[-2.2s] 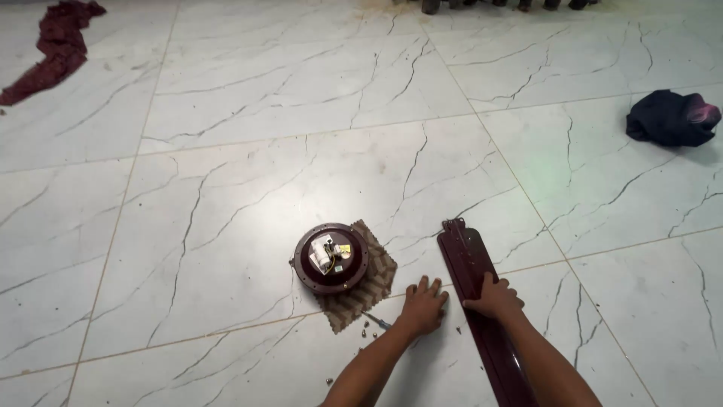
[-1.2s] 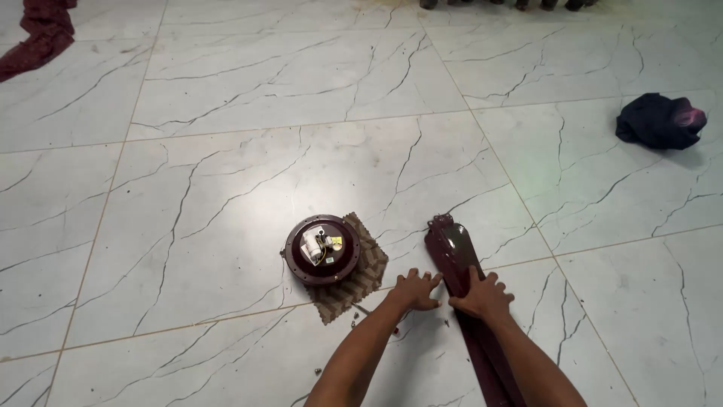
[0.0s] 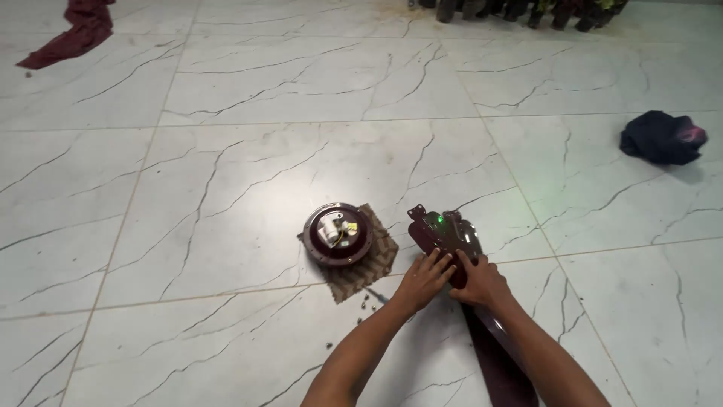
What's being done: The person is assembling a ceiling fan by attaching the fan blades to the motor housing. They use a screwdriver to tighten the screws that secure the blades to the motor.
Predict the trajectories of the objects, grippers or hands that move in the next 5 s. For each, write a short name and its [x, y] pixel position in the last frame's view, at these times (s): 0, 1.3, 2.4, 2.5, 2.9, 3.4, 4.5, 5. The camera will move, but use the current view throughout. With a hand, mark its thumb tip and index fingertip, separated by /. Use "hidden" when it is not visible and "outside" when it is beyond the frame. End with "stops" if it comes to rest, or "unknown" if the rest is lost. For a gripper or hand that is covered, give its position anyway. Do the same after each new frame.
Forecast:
maroon fan blade: [474, 301] [464, 284] [464, 286] [465, 285] [466, 287] [466, 285] [465, 280] [471, 283]
left hand: [437, 281]/[451, 263] [413, 288]/[420, 271] [375, 279]/[369, 253] [374, 280]/[369, 253] [372, 280]/[369, 253] [372, 281]/[368, 255] [370, 281]/[362, 249] [373, 272]/[371, 246]
right hand: [453, 296]/[459, 249] [432, 300]/[426, 255] [436, 302]/[416, 253] [436, 299]/[416, 252] [439, 301]/[416, 252] [438, 298]/[416, 250] [398, 292]/[385, 246] [388, 289]/[377, 243]

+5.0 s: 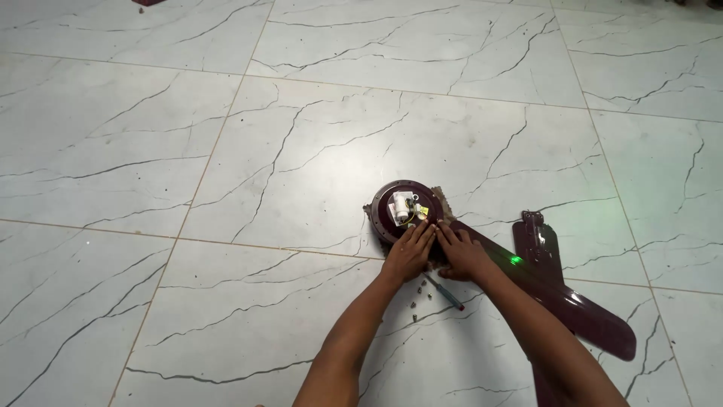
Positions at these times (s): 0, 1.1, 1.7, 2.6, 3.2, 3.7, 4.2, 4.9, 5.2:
left hand: [429, 256]/[432, 229] [435, 254]/[438, 226] [417, 264]/[418, 248] [398, 295]/[402, 280] [391, 228]/[391, 225] [387, 248]/[386, 238] [408, 279]/[411, 266] [414, 274]/[413, 263] [422, 252]/[423, 249]
right hand: [442, 276]/[438, 227] [441, 231]/[441, 196] [421, 257]/[423, 237] [403, 298]/[411, 276] [432, 294]/[425, 284] [443, 275]/[436, 265] [422, 274]/[418, 263] [421, 271]/[421, 264] [424, 253]/[428, 251]

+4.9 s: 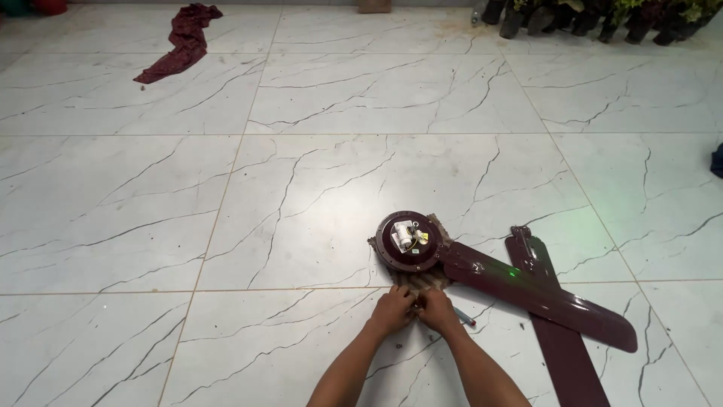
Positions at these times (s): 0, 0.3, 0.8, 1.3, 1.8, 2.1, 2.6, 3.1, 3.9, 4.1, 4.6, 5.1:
maroon fan blade: [537, 296] [537, 296] [537, 296] [537, 296] [537, 296] [537, 296] [537, 296] [537, 296] [537, 296] [537, 296] [529, 319] [530, 318]
small metal screw: hidden [419, 291] [425, 283] [430, 280] [431, 277] [429, 277] [429, 279] [427, 276] [438, 268] hidden hidden hidden
left hand: [414, 315]/[411, 303] [419, 292]/[419, 288] [421, 284]/[427, 284] [424, 287]/[425, 276] [423, 301]/[420, 275] [425, 307]/[419, 272] [423, 300]/[417, 270] [418, 302]/[417, 271] [417, 303]/[417, 271] [422, 301]/[419, 271] [423, 303]/[418, 275] [418, 307]/[419, 277]
right hand: [420, 310]/[420, 303] [421, 292]/[424, 289] [427, 283]/[432, 281] [431, 277]/[436, 273] [431, 278]/[436, 274] [427, 280]/[431, 276] [426, 281]/[432, 275] [426, 280]/[432, 274] [447, 262]/[443, 263] [453, 267]/[449, 269] [433, 306]/[456, 263] [439, 310]/[451, 260]

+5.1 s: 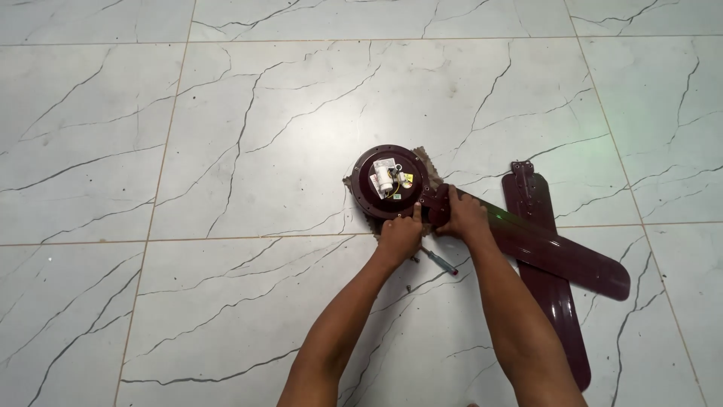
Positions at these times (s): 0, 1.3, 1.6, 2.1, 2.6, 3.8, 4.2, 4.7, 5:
small metal screw: hidden hidden hidden hidden hidden hidden [442, 193] [428, 196] [423, 195]
right hand: [437, 235]/[453, 186] [439, 230]/[451, 185] [439, 231]/[453, 186] [440, 232]/[452, 187] [439, 232]/[452, 187] [441, 205]/[454, 189] [447, 195]/[444, 187] [431, 196]/[429, 190] [424, 197]/[428, 193]

